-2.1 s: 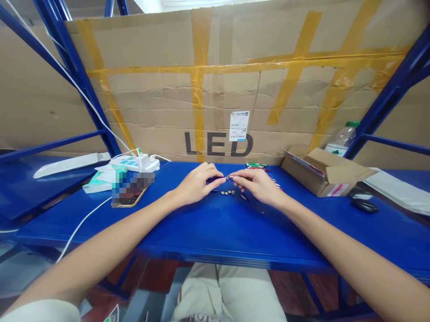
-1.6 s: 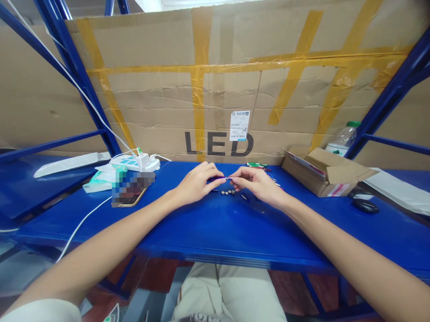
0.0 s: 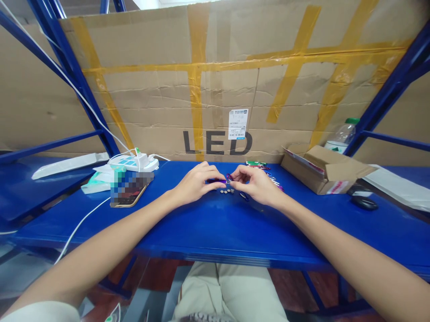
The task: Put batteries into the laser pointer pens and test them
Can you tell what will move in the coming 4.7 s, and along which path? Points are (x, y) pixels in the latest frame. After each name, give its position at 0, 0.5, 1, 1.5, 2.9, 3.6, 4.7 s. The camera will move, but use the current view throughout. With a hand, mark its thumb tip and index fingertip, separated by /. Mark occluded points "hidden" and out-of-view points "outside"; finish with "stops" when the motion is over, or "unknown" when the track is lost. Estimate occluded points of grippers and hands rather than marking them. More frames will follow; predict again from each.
purple laser pen body: (221, 182) (222, 181) (222, 180) (219, 177) (213, 204) (209, 204) (209, 204)
purple end cap with carabiner: (230, 177) (230, 178) (229, 179) (229, 177) (225, 207) stops
left hand: (227, 186)/(226, 182) (227, 185)/(226, 182) (226, 182)/(226, 179) (222, 179)/(221, 178) (218, 210)/(215, 205) (213, 187)/(213, 186) (221, 192)/(219, 187)
right hand: (229, 184)/(233, 182) (229, 184)/(233, 183) (230, 184)/(233, 185) (229, 181)/(226, 180) (228, 210)/(226, 204) (227, 191)/(221, 191) (229, 198)/(227, 195)

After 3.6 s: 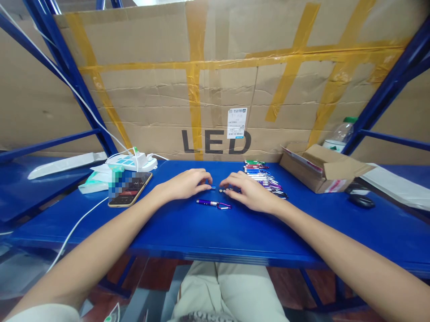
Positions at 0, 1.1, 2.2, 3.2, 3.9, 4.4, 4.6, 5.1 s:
left hand: (212, 187)/(212, 186) (220, 191)/(218, 187) (223, 189)/(222, 186) (222, 188)/(222, 185) (226, 192)/(226, 189) (227, 193)/(224, 190) (228, 193)/(224, 189) (226, 189)/(224, 186)
right hand: (226, 191)/(220, 190) (228, 197)/(226, 195) (232, 196)/(228, 195) (232, 194)/(228, 192) (228, 184)/(225, 174) (227, 185)/(225, 174) (227, 185)/(225, 175) (231, 178)/(228, 173)

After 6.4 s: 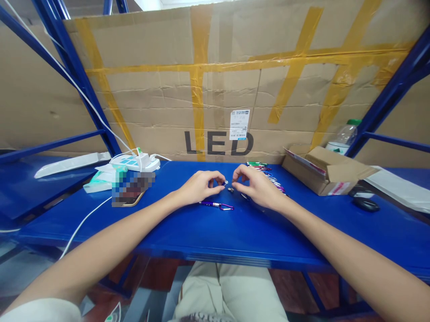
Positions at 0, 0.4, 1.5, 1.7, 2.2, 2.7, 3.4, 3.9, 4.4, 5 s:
silver button battery: (230, 189) (230, 189) (230, 189) (230, 189) (230, 189) (230, 189) (227, 183) (227, 181) hidden hidden
right hand: (234, 184)/(235, 182) (230, 184)/(231, 181) (234, 178)/(231, 181) (233, 182)/(227, 185) (234, 184)/(225, 186) (234, 190)/(228, 186) (231, 194)/(228, 193) (232, 181)/(229, 174) (230, 182)/(227, 176) (234, 178)/(229, 173)

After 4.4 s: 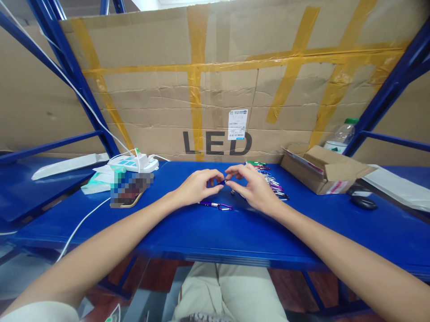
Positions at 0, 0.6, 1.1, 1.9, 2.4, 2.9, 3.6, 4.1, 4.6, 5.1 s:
right hand: (228, 182)/(225, 175) (232, 178)/(227, 173) (231, 184)/(221, 181) (236, 188)/(231, 189) (233, 183)/(228, 182) (230, 181)/(230, 183) (230, 182)/(230, 183) (229, 183)/(230, 184) (227, 184)/(231, 184) (225, 185)/(230, 184)

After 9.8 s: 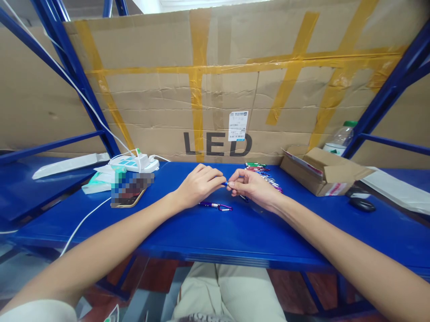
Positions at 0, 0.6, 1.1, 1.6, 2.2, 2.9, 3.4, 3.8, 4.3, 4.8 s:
blue laser pen body: (222, 184) (220, 181) (221, 183) (223, 184) (222, 183) (223, 184) (223, 183) (221, 182) (222, 184) (216, 177)
right hand: (226, 187)/(231, 183) (227, 181)/(229, 184) (227, 183)/(231, 188) (227, 187)/(232, 188) (225, 184)/(230, 184) (225, 186)/(231, 189) (225, 183)/(233, 189) (226, 183)/(229, 188) (226, 184)/(231, 192) (244, 198)/(244, 200)

